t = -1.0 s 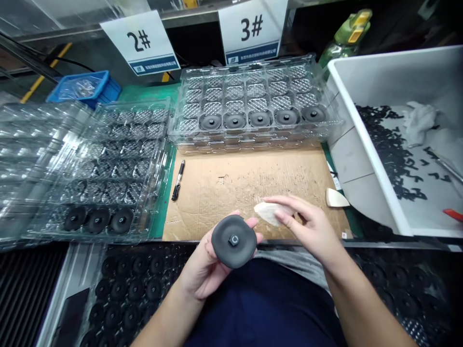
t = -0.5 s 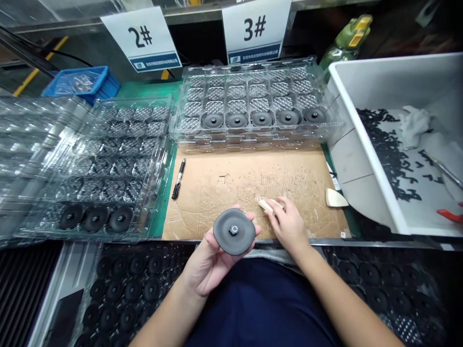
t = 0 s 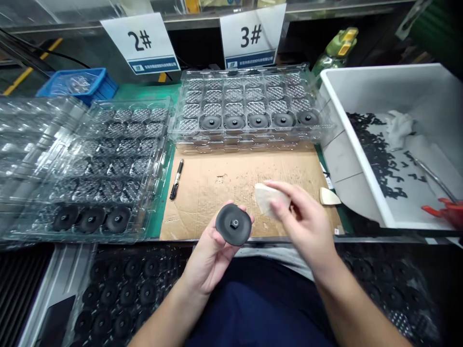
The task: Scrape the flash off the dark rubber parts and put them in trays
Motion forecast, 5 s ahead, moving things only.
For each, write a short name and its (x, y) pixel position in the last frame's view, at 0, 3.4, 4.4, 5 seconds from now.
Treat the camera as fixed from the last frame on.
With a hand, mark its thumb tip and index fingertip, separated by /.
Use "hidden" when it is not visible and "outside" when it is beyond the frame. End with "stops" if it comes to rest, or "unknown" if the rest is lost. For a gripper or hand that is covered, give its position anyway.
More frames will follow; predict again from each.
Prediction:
dark rubber disc with metal center: (234, 225) (214, 237) (240, 247) (226, 238)
cream wedge-shaped scraper: (270, 200) (249, 224) (242, 218) (269, 218)
left hand: (224, 233)/(232, 208) (190, 250)/(218, 213) (224, 255)/(239, 222) (206, 249)/(227, 214)
right hand: (271, 208)/(262, 192) (259, 223)/(249, 218) (264, 224)/(241, 220) (268, 224)/(259, 205)

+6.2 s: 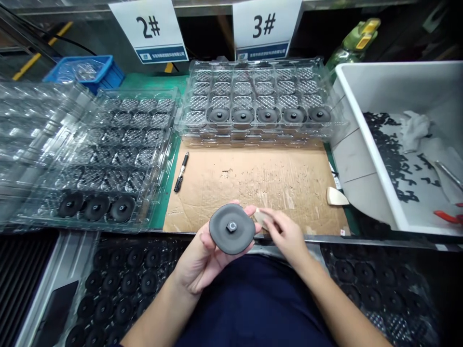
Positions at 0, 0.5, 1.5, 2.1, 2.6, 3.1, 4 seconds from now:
dark rubber disc with metal center: (231, 228) (241, 231) (239, 224) (242, 233) (245, 242) (228, 229) (207, 232)
cream wedge-shaped scraper: (261, 218) (250, 219) (238, 237) (246, 215) (262, 193) (250, 201) (250, 201)
left hand: (211, 234)/(237, 205) (237, 240)/(244, 210) (244, 229)/(242, 204) unknown
right hand: (269, 216)/(262, 206) (260, 228)/(238, 212) (251, 243)/(228, 231) (272, 238)/(246, 224) (269, 199)/(255, 188) (265, 217)/(255, 206) (266, 229)/(258, 223)

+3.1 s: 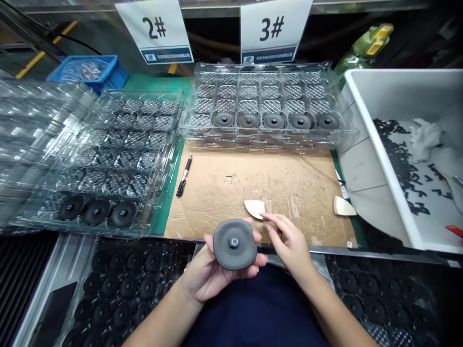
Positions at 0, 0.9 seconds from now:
dark rubber disc with metal center: (234, 244) (211, 245)
left hand: (210, 235)/(246, 223) (189, 231)/(223, 222)
right hand: (270, 227)/(260, 215) (273, 243)/(265, 238)

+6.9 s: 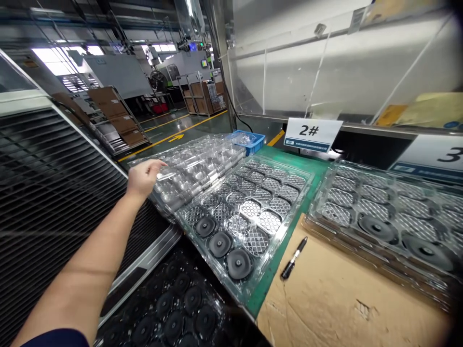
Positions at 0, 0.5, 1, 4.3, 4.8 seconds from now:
clear plastic compartment tray: (190, 160) (214, 139) (333, 245) hidden hidden
left hand: (165, 167)/(164, 167) (174, 175)/(174, 176) outside unknown

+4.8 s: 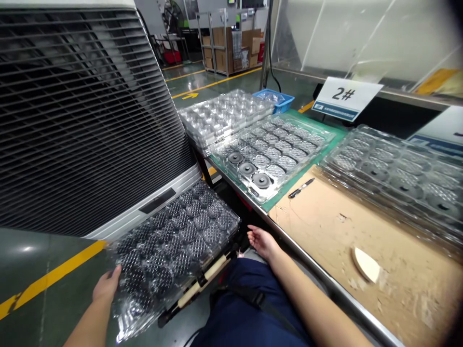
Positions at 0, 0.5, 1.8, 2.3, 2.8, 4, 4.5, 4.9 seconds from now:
right hand: (252, 224)/(248, 225) (250, 225)/(246, 225) outside unknown

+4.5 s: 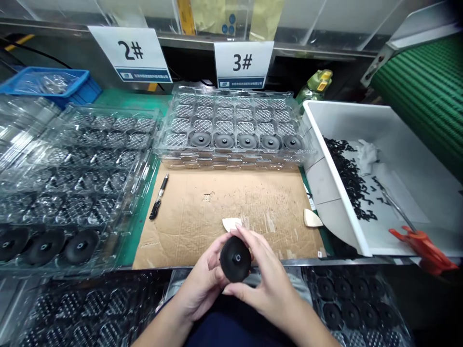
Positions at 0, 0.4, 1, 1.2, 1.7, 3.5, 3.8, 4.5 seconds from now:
cream wedge-shaped scraper: (232, 225) (232, 225) (232, 225) (229, 225) (233, 225) (193, 291) (183, 260) (205, 240)
dark rubber disc with metal center: (236, 258) (210, 267) (171, 258) (165, 241) (172, 249) hidden (200, 284) (188, 264)
left hand: (225, 267)/(236, 233) (202, 263)/(224, 237) (170, 246)/(198, 235) (160, 240)/(176, 225) (166, 247)/(180, 226) unknown
right hand: (226, 293)/(238, 228) (216, 297)/(227, 231) (215, 265)/(216, 226) (227, 237)/(224, 220) (235, 228)/(229, 218) (215, 305)/(187, 295) (212, 260)/(188, 255) (220, 258)/(207, 234)

